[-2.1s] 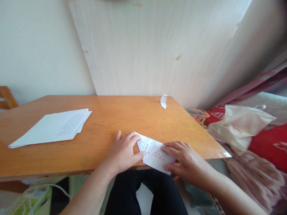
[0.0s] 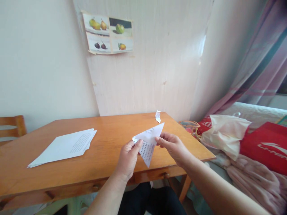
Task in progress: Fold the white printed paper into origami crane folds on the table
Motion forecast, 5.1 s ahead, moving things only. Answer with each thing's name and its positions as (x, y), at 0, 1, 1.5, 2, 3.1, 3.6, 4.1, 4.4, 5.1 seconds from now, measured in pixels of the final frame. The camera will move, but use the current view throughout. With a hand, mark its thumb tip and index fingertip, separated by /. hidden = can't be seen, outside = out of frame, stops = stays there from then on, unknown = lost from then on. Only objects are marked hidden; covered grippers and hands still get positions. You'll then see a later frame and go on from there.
folded white printed paper: (148, 142) (144, 148) (143, 149) (150, 148) (151, 153) (153, 151) (151, 151) (154, 148) (152, 156)
left hand: (143, 142)/(146, 142) (136, 142)/(140, 142) (137, 142)/(140, 142) (140, 142)/(141, 145) (141, 143)/(144, 145) (141, 144)/(144, 145) (143, 146)/(142, 146) (143, 143)/(144, 142) (142, 149)/(140, 143)
right hand: (156, 137)/(155, 139) (151, 144)/(150, 151) (148, 146)/(147, 145) (156, 141)/(153, 146) (155, 145)/(156, 149) (156, 144)/(157, 149) (161, 142)/(159, 134) (161, 139)/(159, 140) (163, 164)/(157, 160)

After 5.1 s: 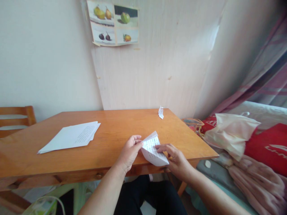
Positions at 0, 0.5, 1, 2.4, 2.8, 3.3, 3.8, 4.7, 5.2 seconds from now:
folded white printed paper: (153, 150) (151, 149) (150, 146) (147, 140) (148, 140) (148, 141) (148, 140) (148, 138) (148, 138)
left hand: (143, 143)/(142, 138) (139, 144)/(139, 138) (138, 143)/(139, 144) (138, 134)/(141, 136) (139, 135)/(141, 136) (140, 137)/(142, 135) (140, 136)/(141, 136) (142, 142)/(141, 140) (146, 141)/(142, 141)
right hand: (164, 159)/(158, 154) (166, 163)/(154, 154) (164, 151)/(151, 144) (156, 149)/(150, 145) (157, 148)/(151, 146) (154, 150)/(151, 146) (156, 149)/(152, 146) (159, 140)/(160, 140) (159, 138)/(160, 138)

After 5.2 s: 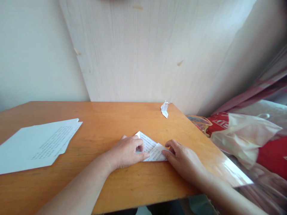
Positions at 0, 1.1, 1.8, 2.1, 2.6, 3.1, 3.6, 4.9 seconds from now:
folded white printed paper: (150, 149) (150, 150) (151, 149) (152, 150) (154, 150) (155, 151) (152, 151) (160, 145)
left hand: (148, 155)/(141, 154) (149, 156)/(142, 153) (150, 159)/(157, 156) (151, 159)/(157, 157) (152, 160)/(157, 157) (151, 159)/(157, 157) (149, 160)/(153, 145) (151, 154)/(150, 149)
right hand: (166, 151)/(166, 149) (165, 151)/(165, 153) (165, 151)/(165, 152) (167, 153)/(164, 150) (166, 172)/(162, 167) (182, 164)/(177, 161) (163, 149)/(160, 144) (162, 154)/(162, 149)

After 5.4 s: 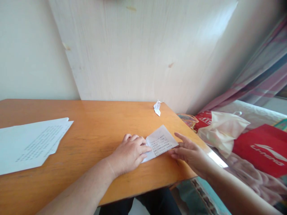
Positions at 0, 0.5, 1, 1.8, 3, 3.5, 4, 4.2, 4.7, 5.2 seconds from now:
folded white printed paper: (159, 143) (158, 145) (158, 149) (160, 149) (153, 153) (153, 155) (154, 153) (153, 154) (152, 157) (151, 158)
left hand: (146, 156)/(152, 153) (142, 154)/(152, 157) (140, 155)/(151, 160) (143, 159)/(152, 164) (142, 149)/(144, 147) (144, 151)/(144, 153) stops
right hand: (173, 150)/(173, 135) (178, 151)/(168, 150) (177, 160)/(165, 156) (178, 155)/(170, 155) (160, 141)/(161, 141) (163, 143)/(160, 143) (161, 147)/(165, 144) (161, 151)/(164, 144) (166, 151)/(163, 149) (165, 153)/(160, 153)

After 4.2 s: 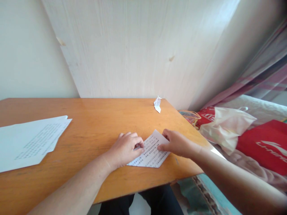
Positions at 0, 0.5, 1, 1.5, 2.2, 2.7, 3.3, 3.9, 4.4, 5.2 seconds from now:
folded white printed paper: (152, 152) (151, 155) (150, 156) (149, 157) (150, 158) (152, 162) (151, 171) (149, 171) (148, 163) (146, 159)
left hand: (143, 150)/(142, 150) (143, 150)/(142, 150) (142, 149)/(142, 149) (140, 149)/(142, 145) (140, 149)/(143, 149) (142, 149)/(142, 150) (144, 161)/(154, 162) (147, 168)/(152, 163) (141, 187)/(144, 185) (135, 164)/(134, 158)
right hand: (160, 148)/(163, 142) (165, 149)/(162, 147) (164, 150)/(159, 151) (165, 159)/(158, 158) (167, 154)/(160, 153) (167, 161)/(165, 161) (172, 179)/(166, 182) (164, 162)/(156, 163) (167, 162)/(160, 167) (157, 160)/(160, 166)

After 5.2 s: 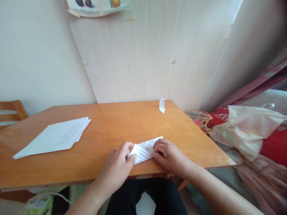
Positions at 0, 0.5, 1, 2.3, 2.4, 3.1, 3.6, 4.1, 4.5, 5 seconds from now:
left hand: (134, 153)/(134, 150) (134, 155)/(136, 149) (134, 154)/(137, 149) (151, 169)/(153, 158) (153, 174)/(153, 157) (151, 185)/(149, 160) (134, 193)/(135, 167) (125, 197)/(126, 169) (135, 179)/(136, 162) (150, 176)/(148, 156)

